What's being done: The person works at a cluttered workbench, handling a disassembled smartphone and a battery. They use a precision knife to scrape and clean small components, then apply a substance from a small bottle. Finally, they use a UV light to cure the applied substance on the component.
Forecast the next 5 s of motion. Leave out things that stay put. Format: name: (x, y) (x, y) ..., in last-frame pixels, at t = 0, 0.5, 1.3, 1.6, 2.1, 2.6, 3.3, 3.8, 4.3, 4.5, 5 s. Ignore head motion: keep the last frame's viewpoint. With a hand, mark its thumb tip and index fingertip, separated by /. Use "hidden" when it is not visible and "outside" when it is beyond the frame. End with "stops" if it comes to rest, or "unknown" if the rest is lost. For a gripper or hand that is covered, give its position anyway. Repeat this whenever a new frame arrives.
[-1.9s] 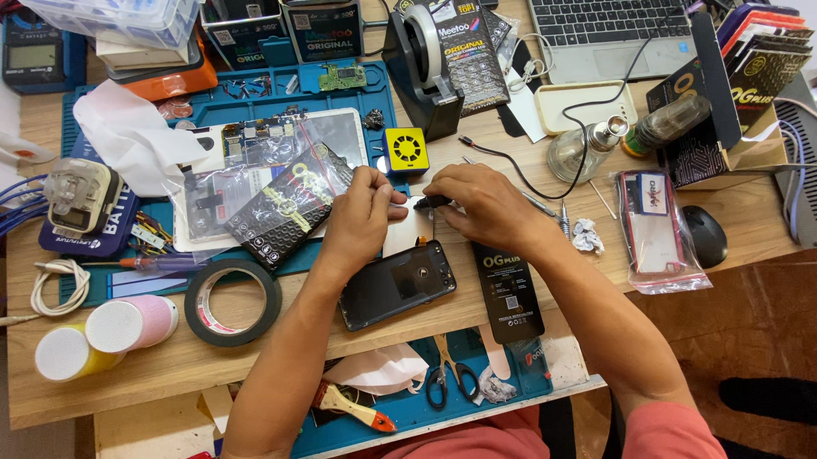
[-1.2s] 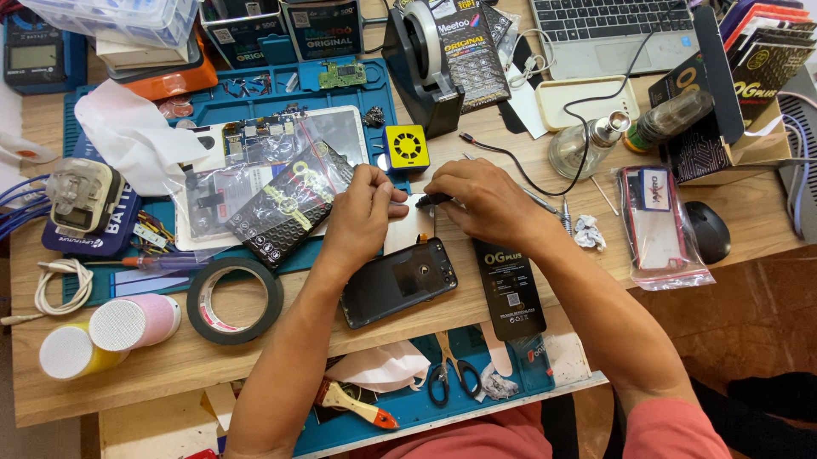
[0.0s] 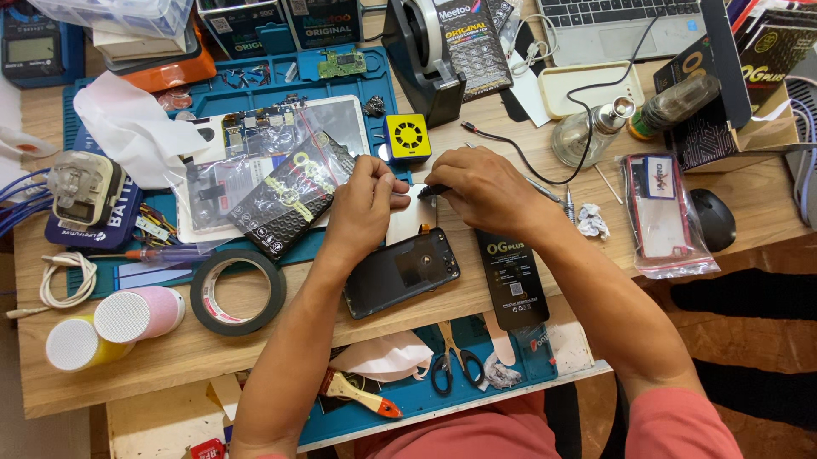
small black dropper bottle: (434, 190) (435, 191) (435, 190) (435, 191) (434, 192) (435, 191) (529, 128) (497, 107) stops
silver precision knife: (535, 187) (535, 187) (535, 187) (535, 187) (535, 187) (535, 187) (535, 187) (535, 187) (535, 187) (523, 158) (632, 103)
left hand: (387, 174)/(393, 179) (387, 175)/(393, 179) (387, 176)/(393, 179) (387, 176)/(392, 179) (387, 175)/(393, 180) (387, 175)/(393, 180) (390, 175)/(397, 180) (396, 175)/(403, 179) (401, 177)/(410, 181) (404, 180)/(412, 182) (410, 183)/(417, 184)
right hand: (444, 192)/(433, 188) (444, 191)/(434, 188) (445, 194)/(433, 186) (444, 195)/(434, 188) (443, 192)/(433, 189) (445, 192)/(434, 187) (522, 148)/(527, 114) (498, 125)/(506, 80) (504, 138)/(513, 144) (514, 170)/(517, 163) (544, 151)/(562, 147)

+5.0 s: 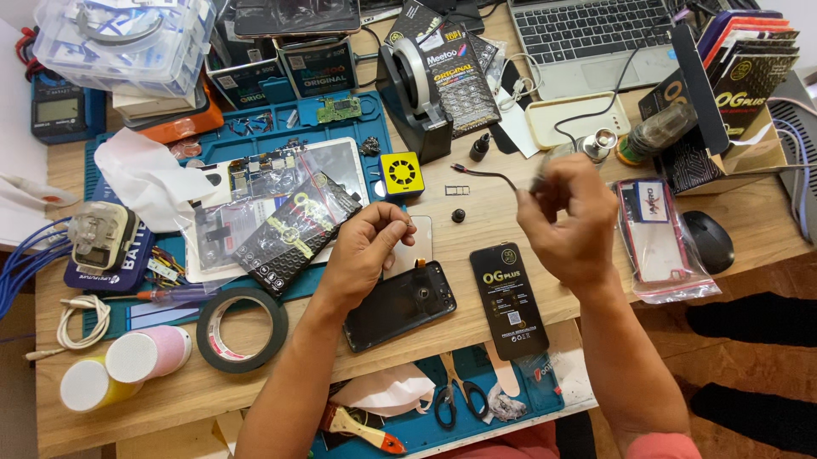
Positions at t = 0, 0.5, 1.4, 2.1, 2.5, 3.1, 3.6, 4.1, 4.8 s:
silver precision knife: (541, 185) (531, 215) (538, 220) (492, 218) (486, 213) (488, 212) (538, 227) (516, 235) (515, 264)
tiny phone component: (408, 224) (415, 232) (402, 226) (404, 218) (405, 217) (407, 220) (425, 241) (432, 248) (440, 261)
left hand: (401, 223)/(408, 223) (409, 229)/(411, 229) (394, 224)/(394, 220) (400, 217)/(400, 213) (403, 218)/(403, 215) (402, 219)/(401, 216) (421, 244)/(420, 240) (430, 253)/(426, 249) (435, 265)/(435, 258)
right hand: (524, 189)/(541, 185) (502, 227)/(498, 212) (490, 229)/(482, 223) (464, 234)/(461, 223) (463, 229)/(459, 220) (473, 223)/(466, 213) (530, 252)/(510, 234) (502, 270)/(504, 255) (492, 287)/(486, 271)

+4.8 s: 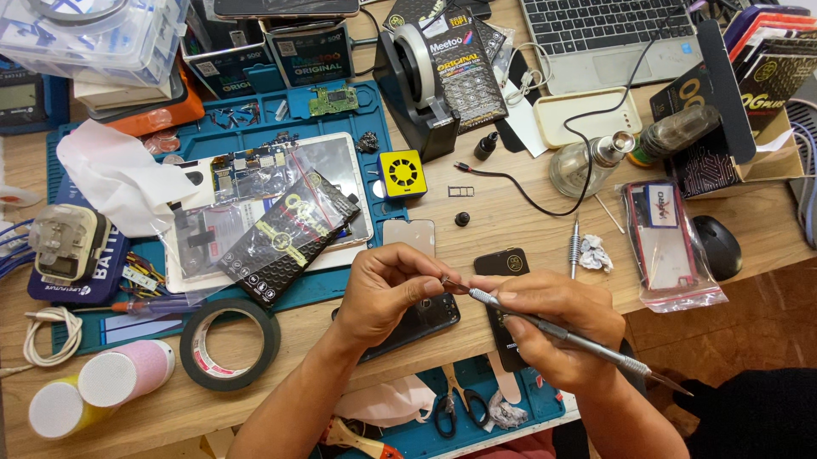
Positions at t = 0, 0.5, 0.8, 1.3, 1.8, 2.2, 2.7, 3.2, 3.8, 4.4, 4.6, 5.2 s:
silver precision knife: (564, 335) (562, 338) (561, 338) (561, 338) (565, 341) (566, 341) (580, 347) (571, 341) (540, 334) (527, 334) (524, 331) (509, 319)
tiny phone component: (447, 282) (448, 282) (447, 283) (448, 282) (449, 284) (450, 284) (452, 286) (454, 299) (464, 310) (465, 298) (463, 292) (459, 280)
left hand: (441, 286)/(442, 277) (443, 287)/(441, 277) (444, 288)/(443, 278) (444, 287)/(443, 279) (446, 290)/(445, 283) (446, 291)/(445, 282) (448, 291)/(448, 284) (446, 302)/(442, 292) (458, 311)/(455, 299) (454, 294)/(452, 287) (451, 286)/(449, 284) (450, 274)/(449, 272)
right hand: (508, 318)/(502, 301) (505, 320)/(502, 308) (504, 320)/(501, 309) (504, 321)/(501, 307) (509, 324)/(505, 309) (507, 323)/(504, 312) (527, 325)/(521, 308) (532, 327)/(518, 296) (481, 324)/(495, 308) (474, 307)/(481, 304) (472, 303)/(478, 300) (468, 281)/(467, 289)

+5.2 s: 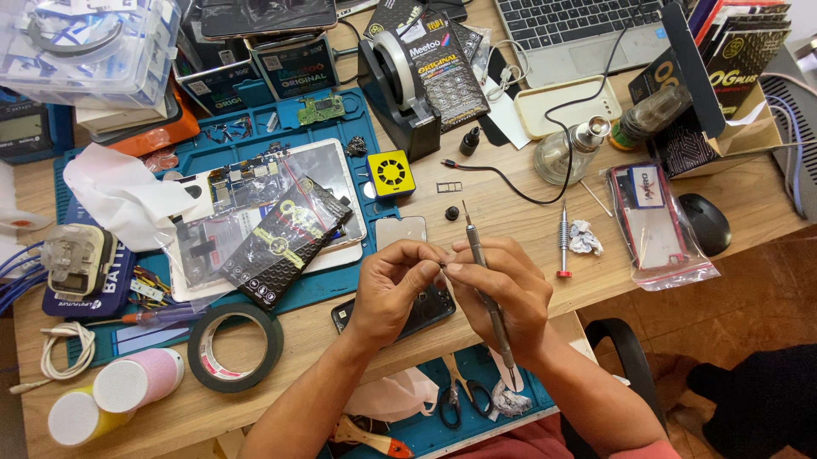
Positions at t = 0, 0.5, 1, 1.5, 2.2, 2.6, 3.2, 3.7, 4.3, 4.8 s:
silver precision knife: (489, 295) (491, 291) (485, 299) (486, 301) (498, 289) (490, 296) (488, 299) (504, 270) (540, 264) (542, 257)
tiny phone component: (443, 264) (443, 262) (447, 267) (447, 268) (450, 264) (447, 270) (447, 272) (447, 255) (425, 247) (433, 253)
left hand: (436, 261)/(436, 260) (433, 257)/(435, 259) (442, 267)/(445, 262) (439, 259)/(451, 263) (440, 259)/(445, 253) (445, 265)/(447, 265) (444, 272)/(449, 270) (441, 259)/(441, 250) (419, 245)/(420, 246) (428, 258)/(422, 254)
right hand: (449, 262)/(447, 269) (446, 264)/(450, 261) (447, 268)/(447, 275) (451, 267)/(454, 279) (456, 265)/(468, 263) (447, 272)/(458, 273) (449, 272)/(457, 275) (455, 255)/(475, 240) (512, 254)/(484, 219) (499, 261)/(489, 244)

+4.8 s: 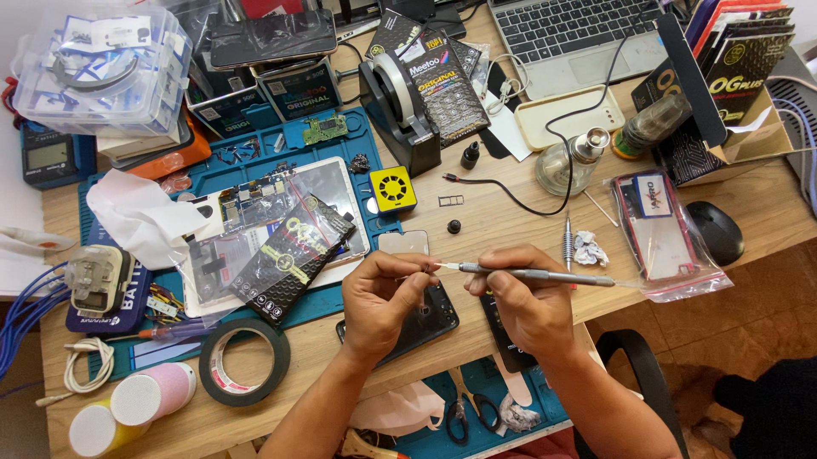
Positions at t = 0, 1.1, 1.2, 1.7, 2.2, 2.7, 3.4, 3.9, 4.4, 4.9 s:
silver precision knife: (536, 274) (522, 320) (523, 321) (524, 323) (526, 326) (528, 329) (529, 330) (550, 331) (553, 326) (554, 220)
tiny phone component: (429, 270) (433, 278) (434, 278) (434, 279) (434, 281) (435, 281) (434, 282) (433, 287) (431, 285) (395, 254)
left hand: (425, 275)/(418, 272) (425, 283)/(410, 280) (425, 283)/(410, 280) (427, 283)/(412, 281) (427, 284)/(412, 281) (427, 285)/(412, 284) (427, 286)/(412, 285) (431, 292)/(416, 289) (428, 288)/(413, 286) (390, 256)/(376, 257)
right hand: (493, 278)/(483, 262) (468, 307)/(471, 293) (468, 307)/(470, 294) (468, 309)/(468, 296) (468, 311)/(469, 298) (469, 313)/(470, 300) (469, 312)/(470, 301) (501, 314)/(500, 298) (508, 311)/(506, 296) (549, 251)/(560, 240)

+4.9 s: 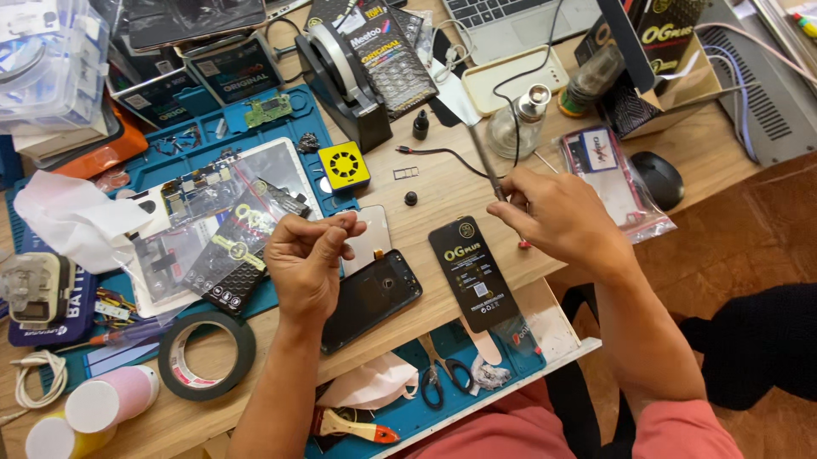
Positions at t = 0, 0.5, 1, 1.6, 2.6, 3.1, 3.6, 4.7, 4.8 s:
silver precision knife: (492, 172) (482, 196) (484, 285) stops
tiny phone component: (346, 227) (342, 233) (317, 383) (315, 455) (397, 436) (394, 443) (411, 448) (413, 442) (407, 438)
crumpled stained tissue: (489, 375) (489, 375) (489, 375) hidden (407, 439) outside (419, 452) stops
left hand: (341, 230)/(327, 232) (341, 242)/(327, 248) (317, 388)/(299, 396) (318, 458)/outside (393, 442)/(383, 440) (397, 445)/(396, 443) (411, 452)/(407, 451) (407, 444)/(405, 443) (405, 443)/(403, 442)
right hand: (498, 208)/(508, 197) (492, 209)/(501, 197) (480, 363)/(461, 351) (486, 385)/(487, 388) outside outside outside outside outside

